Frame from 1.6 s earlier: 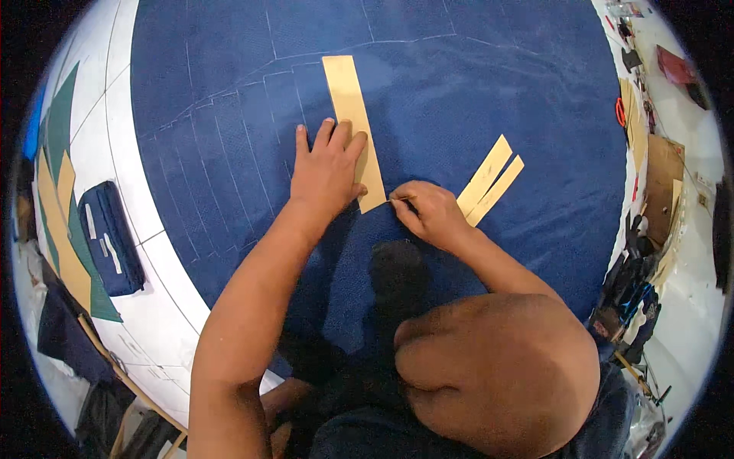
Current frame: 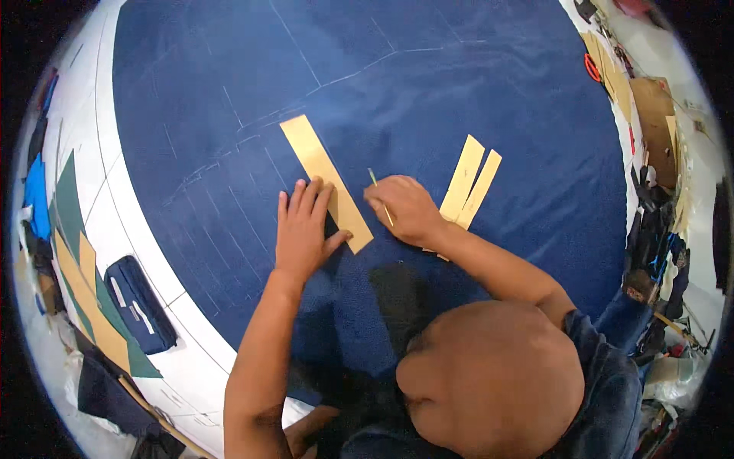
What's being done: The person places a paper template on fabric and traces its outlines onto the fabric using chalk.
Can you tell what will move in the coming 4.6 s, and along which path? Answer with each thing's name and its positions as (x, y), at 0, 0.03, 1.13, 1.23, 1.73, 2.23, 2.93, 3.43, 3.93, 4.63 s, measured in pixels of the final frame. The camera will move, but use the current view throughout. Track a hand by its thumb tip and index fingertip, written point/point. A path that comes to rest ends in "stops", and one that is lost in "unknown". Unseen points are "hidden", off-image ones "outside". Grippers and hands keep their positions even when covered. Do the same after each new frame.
wide yellow paper template strip: (326, 184) (327, 186) (364, 144) (354, 147) (356, 162) (349, 160) stops
thin chalk marking pencil: (381, 197) (376, 198) (413, 142) (399, 139) (374, 150) (356, 141) (382, 185) (384, 197) stops
left hand: (342, 227)/(328, 177) (343, 228)/(329, 180) (309, 185)/(307, 180) (306, 192)/(303, 187) (319, 183)/(306, 154) (325, 145)/(307, 105) (326, 149)/(307, 104) (327, 162)/(306, 104) (327, 163)/(306, 114) (327, 163)/(311, 119)
right hand: (371, 202)/(367, 190) (368, 206)/(363, 193) (395, 152)/(398, 126) (382, 147)/(383, 122) (362, 164)/(358, 146) (352, 165)/(347, 147) (374, 208)/(367, 185) (376, 216)/(369, 194) stops

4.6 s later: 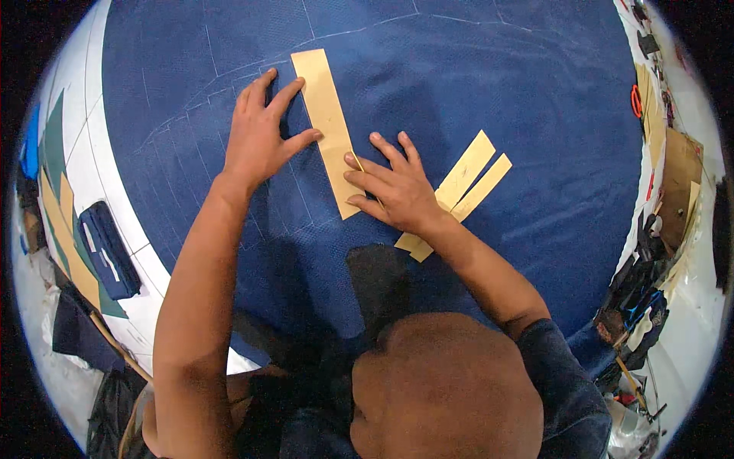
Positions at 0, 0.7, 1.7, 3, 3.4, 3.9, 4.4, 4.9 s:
thin chalk marking pencil: (366, 177) (366, 177) (366, 172) (301, 33) (305, 32) (321, 42) (337, 52) hidden
left hand: (310, 127)/(299, 75) (312, 127)/(298, 75) (322, 146)/(309, 72) (322, 150)/(311, 72) (324, 154)/(311, 70) (321, 152)/(310, 63) (331, 153)/(318, 66) (331, 154)/(319, 67)
right hand: (352, 198)/(349, 172) (353, 197)/(349, 171) (353, 194)/(351, 168) (285, 44)/(290, 38) (291, 42)/(293, 36) (307, 46)/(308, 39) (332, 49)/(331, 45) (337, 85)/(337, 77)

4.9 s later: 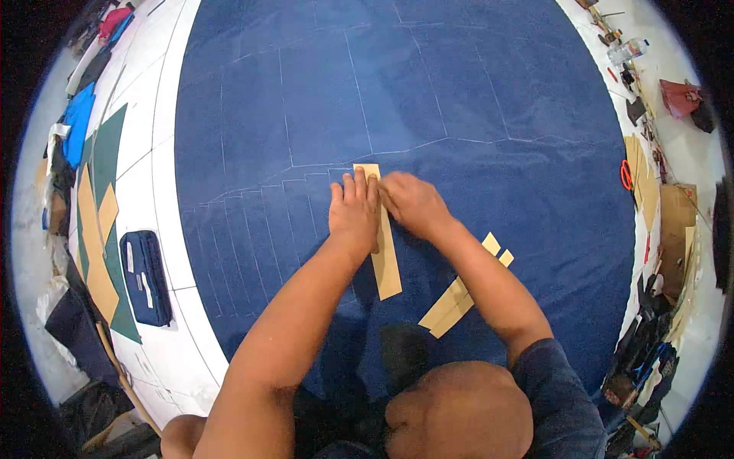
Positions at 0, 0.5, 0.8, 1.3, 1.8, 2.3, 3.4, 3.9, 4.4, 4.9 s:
thin chalk marking pencil: hidden hidden hidden (414, 276) (398, 291) (401, 285) (408, 286) (409, 288) (392, 298) (394, 298)
left hand: (372, 246)/(369, 172) (368, 242)/(368, 170) (371, 244)/(369, 169) (367, 243)/(366, 167) (373, 246)/(379, 196) (381, 279)/(380, 258) (385, 281)/(392, 249) stops
right hand: (385, 192)/(385, 185) (392, 208)/(388, 200) (400, 259)/(395, 251) (403, 280)/(400, 266) (391, 287)/(386, 274) (396, 282)/(393, 266) (406, 286)/(407, 280) (406, 291)/(407, 285) (392, 299)/(390, 293) (392, 298)/(392, 293)

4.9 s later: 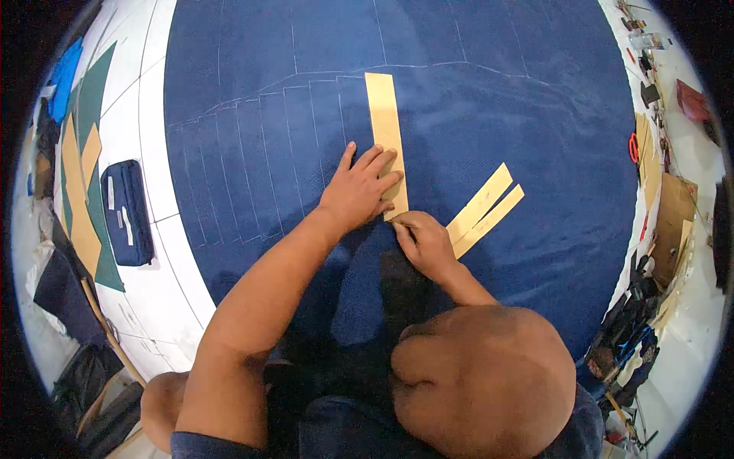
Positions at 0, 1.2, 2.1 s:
thin chalk marking pencil: (398, 224) (418, 215) (508, 183)
left hand: (390, 204)/(399, 171) (387, 203)/(395, 170) (218, 49)/(253, 26)
right hand: (395, 225)/(396, 218) (417, 211)/(417, 206) (491, 170)/(497, 155)

